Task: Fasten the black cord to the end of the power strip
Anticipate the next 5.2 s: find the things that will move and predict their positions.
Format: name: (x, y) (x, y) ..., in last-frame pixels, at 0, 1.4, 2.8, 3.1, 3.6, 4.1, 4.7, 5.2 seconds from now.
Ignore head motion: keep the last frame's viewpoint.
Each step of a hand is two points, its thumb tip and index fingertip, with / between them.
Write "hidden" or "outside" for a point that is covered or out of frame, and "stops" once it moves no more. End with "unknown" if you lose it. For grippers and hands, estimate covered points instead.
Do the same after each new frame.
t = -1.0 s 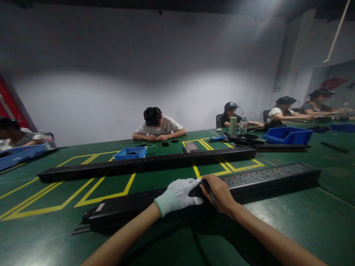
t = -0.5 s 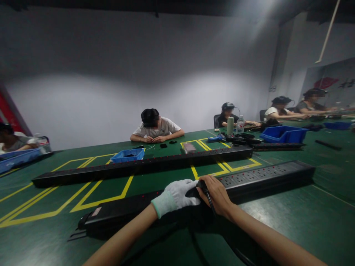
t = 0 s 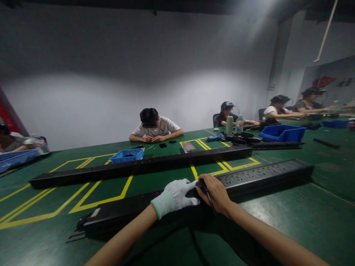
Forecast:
black power cord with plug: (205, 188) (203, 185) (204, 181) (205, 179) (197, 182) (189, 186) (190, 188) (185, 195)
left hand: (199, 202)/(198, 183) (199, 201)/(199, 182) (200, 200)/(198, 183) (200, 201)/(197, 183) (189, 202)/(186, 181) (188, 201)/(186, 179) (192, 201)/(192, 175) (189, 200)/(190, 177)
right hand: (199, 186)/(198, 181) (202, 190)/(200, 180) (202, 185)/(200, 178) (201, 182)/(200, 178) (192, 183)/(194, 184) (187, 187)/(189, 184) (194, 191)/(191, 182) (191, 201)/(180, 190)

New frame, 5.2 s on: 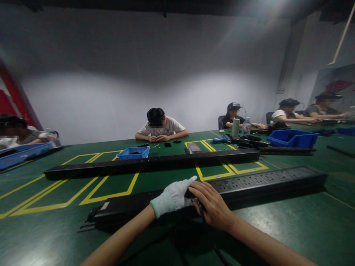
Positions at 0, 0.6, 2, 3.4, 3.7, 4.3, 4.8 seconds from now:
left hand: (195, 201)/(196, 178) (195, 199)/(195, 181) (195, 197)/(194, 184) (195, 194)/(200, 184) (195, 192)/(200, 183) (194, 194)/(194, 185) (192, 195)/(196, 184)
right hand: (198, 202)/(187, 190) (198, 201)/(189, 191) (200, 203)/(189, 193) (198, 204)/(189, 194) (198, 203)/(189, 194) (195, 200)/(191, 183) (194, 199)/(191, 183)

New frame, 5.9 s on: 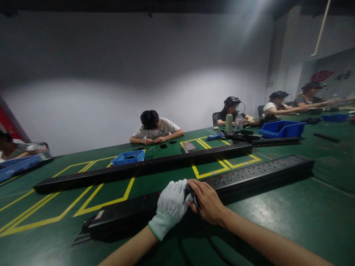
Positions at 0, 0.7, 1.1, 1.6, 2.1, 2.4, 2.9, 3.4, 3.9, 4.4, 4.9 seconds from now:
left hand: (186, 195)/(186, 182) (188, 194)/(186, 182) (187, 195)/(186, 181) (187, 195)/(186, 182) (188, 196)/(187, 181) (188, 196)/(187, 182) (190, 198)/(187, 182) (190, 198)/(187, 181) (189, 198)/(186, 182) (192, 198)/(186, 182) (195, 197)/(187, 186)
right hand: (190, 201)/(187, 183) (192, 198)/(186, 183) (191, 199)/(186, 183) (192, 199)/(186, 182) (192, 199)/(186, 183) (193, 200)/(186, 183) (193, 200)/(186, 183) (193, 200)/(187, 183) (193, 200)/(186, 183) (192, 193)/(186, 184) (195, 191)/(187, 183)

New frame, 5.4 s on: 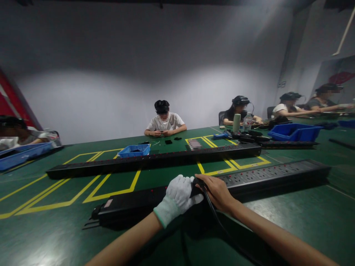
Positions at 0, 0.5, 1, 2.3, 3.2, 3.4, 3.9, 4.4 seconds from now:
black power cord with plug: (200, 184) (200, 183) (200, 183) (184, 182) (183, 187) (185, 192) stops
left hand: (202, 195)/(194, 184) (203, 194)/(194, 182) (203, 196)/(194, 185) (178, 203)/(175, 181) (179, 205)/(177, 181) (180, 207)/(179, 182) (185, 204)/(182, 182) (189, 203)/(188, 185)
right hand: (202, 184)/(196, 177) (200, 183)/(196, 176) (200, 183)/(196, 176) (185, 182)/(181, 177) (185, 187)/(180, 182) (190, 193)/(181, 184) (189, 198)/(181, 183) (189, 198)/(181, 183)

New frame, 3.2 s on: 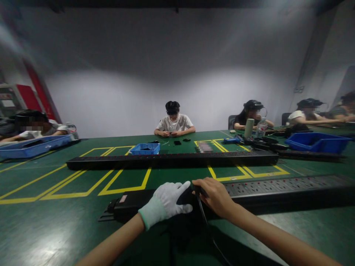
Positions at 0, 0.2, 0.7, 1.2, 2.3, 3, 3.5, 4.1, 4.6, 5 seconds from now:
black power cord with plug: (196, 190) (198, 195) (199, 197) (197, 197) stops
left hand: (192, 208)/(189, 183) (193, 210)/(192, 184) (198, 208)/(194, 185) (202, 207)/(200, 189) (200, 201)/(199, 185) (198, 200)/(199, 186) stops
right hand: (198, 190)/(194, 185) (204, 197)/(195, 187) (201, 202)/(195, 185) stops

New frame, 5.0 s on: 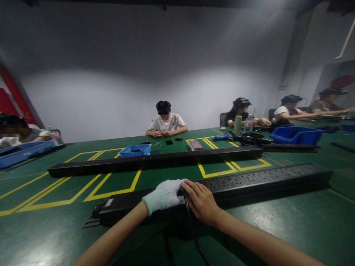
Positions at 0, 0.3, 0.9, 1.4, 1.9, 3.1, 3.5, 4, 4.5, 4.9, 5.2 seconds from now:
right hand: (189, 198)/(181, 184) (189, 198)/(181, 184) (189, 198)/(181, 184) (192, 203)/(182, 184) (193, 204)/(182, 185) (194, 203)/(182, 183) (194, 203)/(182, 184) (193, 202)/(182, 185) (190, 201)/(181, 184) stops

